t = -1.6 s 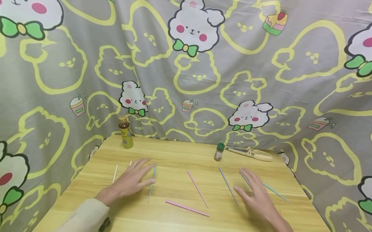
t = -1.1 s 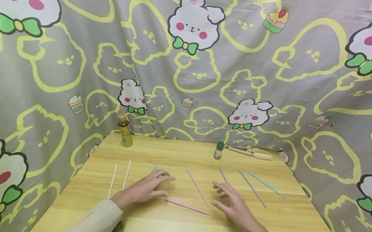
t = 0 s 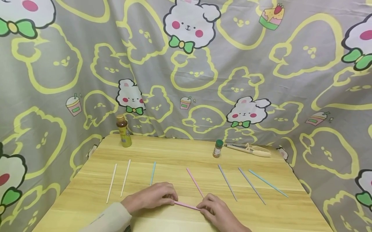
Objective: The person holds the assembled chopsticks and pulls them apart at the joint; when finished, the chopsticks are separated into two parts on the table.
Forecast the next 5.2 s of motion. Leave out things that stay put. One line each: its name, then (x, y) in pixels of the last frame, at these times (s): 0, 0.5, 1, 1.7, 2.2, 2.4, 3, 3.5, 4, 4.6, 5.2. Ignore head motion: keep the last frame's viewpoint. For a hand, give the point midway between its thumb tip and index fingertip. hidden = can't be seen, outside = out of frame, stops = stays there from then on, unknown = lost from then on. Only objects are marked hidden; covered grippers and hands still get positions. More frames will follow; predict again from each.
pink chopstick, thick half: (177, 203) (180, 196) (181, 193) (183, 192) (182, 191) (164, 182) (164, 161) (174, 157) (176, 160) (175, 160) (173, 160)
pink chopstick, thin half: (197, 209) (200, 197) (200, 195) (202, 193) (201, 192) (218, 186) (222, 163) (205, 158) (202, 161) stops
left hand: (176, 205) (181, 198) (185, 197) (188, 195) (184, 194) (169, 185) (165, 164) (175, 158) (178, 162) (176, 161) (193, 176)
right hand: (198, 212) (201, 201) (198, 197) (195, 197) (197, 195) (213, 188) (220, 165) (204, 159) (202, 163) stops

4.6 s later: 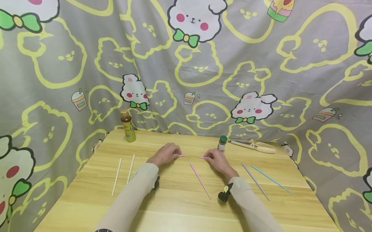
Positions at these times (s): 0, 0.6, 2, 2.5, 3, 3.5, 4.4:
pink chopstick, thick half: (195, 173) (195, 173) (190, 170) (190, 173) (189, 174) (179, 170) (172, 159)
pink chopstick, thin half: (206, 190) (206, 190) (206, 173) (206, 175) (206, 176) (213, 173) (217, 162)
left hand: (180, 157) (197, 172) (194, 172) (194, 175) (193, 177) (177, 172) (173, 161)
right hand: (205, 160) (206, 159) (202, 174) (203, 177) (203, 178) (216, 176) (215, 164)

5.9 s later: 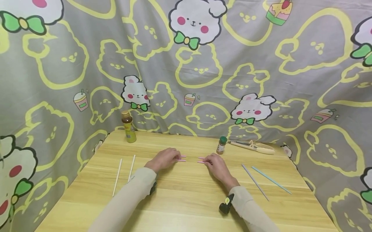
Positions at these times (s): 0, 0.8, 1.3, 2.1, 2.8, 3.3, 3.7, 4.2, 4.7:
purple chopstick, thick half: (225, 167) (225, 167) (227, 171) (215, 163) (192, 169) (187, 171) (184, 172) (170, 163) (177, 162)
purple chopstick, thin half: hidden (236, 188) (235, 185) (230, 171) (208, 169) (205, 171) (205, 171) (218, 167) (204, 170)
left hand: (179, 162) (178, 162) (179, 162) (183, 158) (196, 170) (191, 174) (185, 173) (172, 165) (177, 165)
right hand: (204, 164) (230, 169) (231, 181) (225, 170) (204, 171) (200, 173) (205, 174) (217, 169) (204, 171)

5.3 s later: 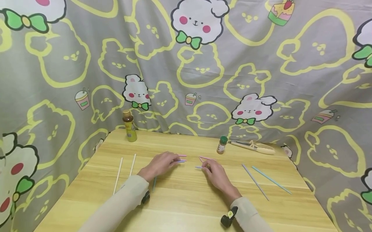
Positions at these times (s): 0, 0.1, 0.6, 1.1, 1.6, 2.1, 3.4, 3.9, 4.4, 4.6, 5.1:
right hand: (203, 169) (204, 170) (205, 169) (205, 168) (202, 171) (209, 159) (210, 169) (205, 169) (206, 167) (206, 168) (214, 166)

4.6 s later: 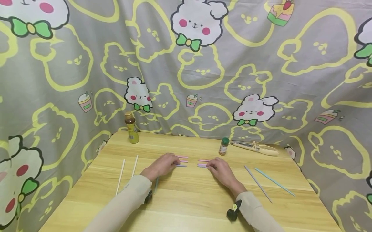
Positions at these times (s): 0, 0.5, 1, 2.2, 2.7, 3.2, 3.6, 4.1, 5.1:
purple chopstick, thick half: (251, 175) (251, 175) (250, 173) (213, 169) (193, 172) (190, 174) (189, 174) (183, 168) (179, 170)
purple chopstick, thin half: (265, 194) (265, 194) hidden (229, 175) (209, 175) (208, 176) (208, 176) (215, 173) (204, 173)
left hand: (177, 167) (178, 167) (178, 167) (198, 165) (199, 176) (194, 176) (193, 176) (184, 170) (178, 170)
right hand: (208, 169) (215, 168) (253, 174) (220, 173) (203, 176) (204, 178) (207, 178) (214, 175) (203, 174)

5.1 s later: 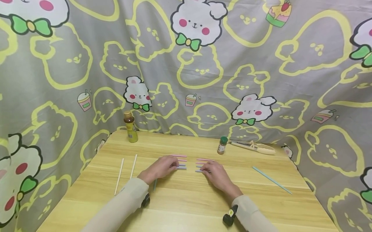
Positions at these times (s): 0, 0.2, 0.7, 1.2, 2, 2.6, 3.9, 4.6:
light blue chopstick: (156, 183) (156, 183) (156, 183) (156, 183) (155, 177) (170, 181) (191, 177) (196, 180)
left hand: (177, 169) (177, 169) (177, 170) (170, 165) (155, 173) (164, 179) (185, 181) (189, 182)
right hand: (202, 173) (202, 172) (202, 173) (202, 173) (202, 173) (197, 172) (195, 180) (200, 183)

